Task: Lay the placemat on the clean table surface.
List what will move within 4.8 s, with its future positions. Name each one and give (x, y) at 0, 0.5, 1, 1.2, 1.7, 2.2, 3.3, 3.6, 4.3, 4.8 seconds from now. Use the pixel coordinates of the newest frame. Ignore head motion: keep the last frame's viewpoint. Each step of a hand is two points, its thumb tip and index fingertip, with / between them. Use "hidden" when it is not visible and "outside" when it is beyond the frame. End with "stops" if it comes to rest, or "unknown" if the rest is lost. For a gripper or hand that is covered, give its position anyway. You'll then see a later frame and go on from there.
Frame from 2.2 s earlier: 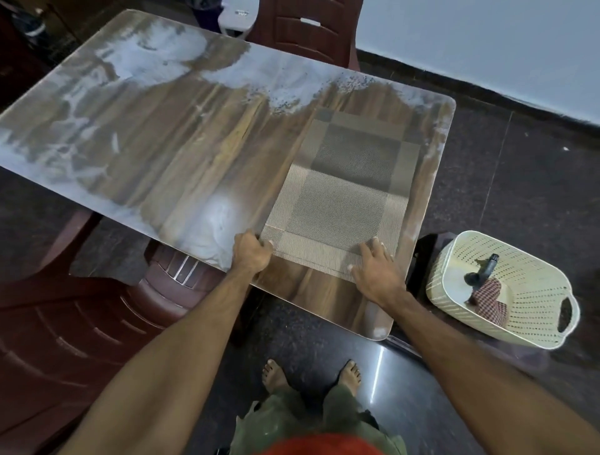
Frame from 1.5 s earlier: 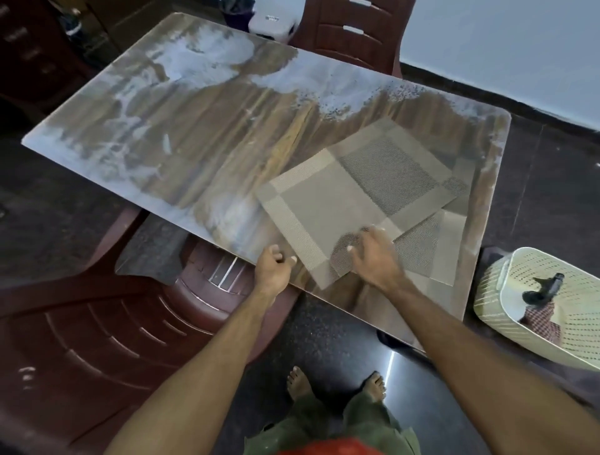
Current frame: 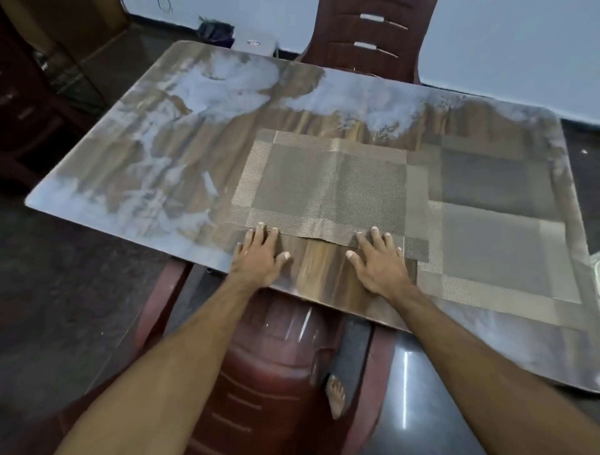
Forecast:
grey-beige woven placemat: (331, 190) (331, 132) (338, 118) (338, 116) (338, 112) (338, 110) (339, 108) stops
left hand: (287, 250)/(273, 225) (286, 177)/(278, 159) (291, 157)/(284, 140) (293, 152)/(284, 136) (296, 151)/(286, 136) (296, 151)/(286, 134) (301, 150)/(287, 132) (300, 149)/(287, 132) (299, 148)/(285, 131) (303, 179)/(292, 163)
right hand: (349, 252)/(360, 232) (348, 178)/(357, 164) (364, 163)/(380, 155) (364, 162)/(384, 153) (364, 162)/(384, 151) (366, 162)/(385, 157) (365, 162)/(390, 153) (365, 162)/(391, 154) (364, 161)/(390, 151) (374, 176)/(391, 167)

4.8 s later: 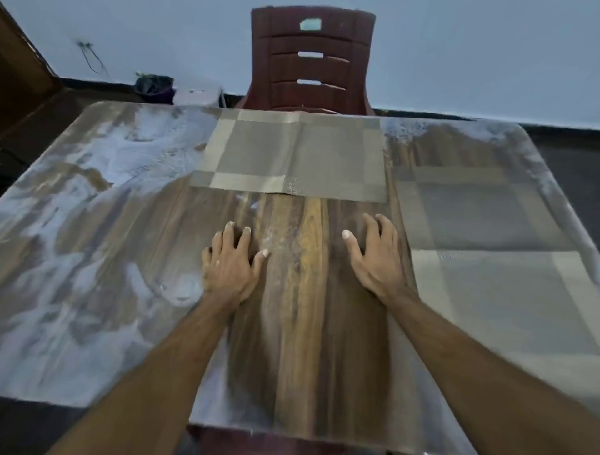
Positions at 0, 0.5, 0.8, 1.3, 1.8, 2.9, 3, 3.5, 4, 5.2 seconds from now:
grey-beige woven placemat: (495, 251) (481, 243) (447, 279) (377, 278) (325, 289) (284, 286) (284, 286) (283, 286) (282, 286) (274, 288)
left hand: (262, 250)/(245, 231) (350, 359)/(327, 321) (347, 386)/(315, 348) (322, 400)/(292, 365) (281, 398)/(250, 347) (189, 398)/(158, 341) (188, 397)/(157, 341) (188, 390)/(159, 336) (211, 412)/(190, 345) (207, 419)/(183, 344)
right hand: (349, 234)/(366, 217) (462, 339)/(487, 317) (394, 378)/(413, 359) (353, 385)/(369, 359) (388, 385)/(405, 344) (341, 403)/(362, 362) (339, 403)/(361, 360) (338, 406)/(358, 361) (333, 410)/(354, 361) (332, 408)/(353, 359)

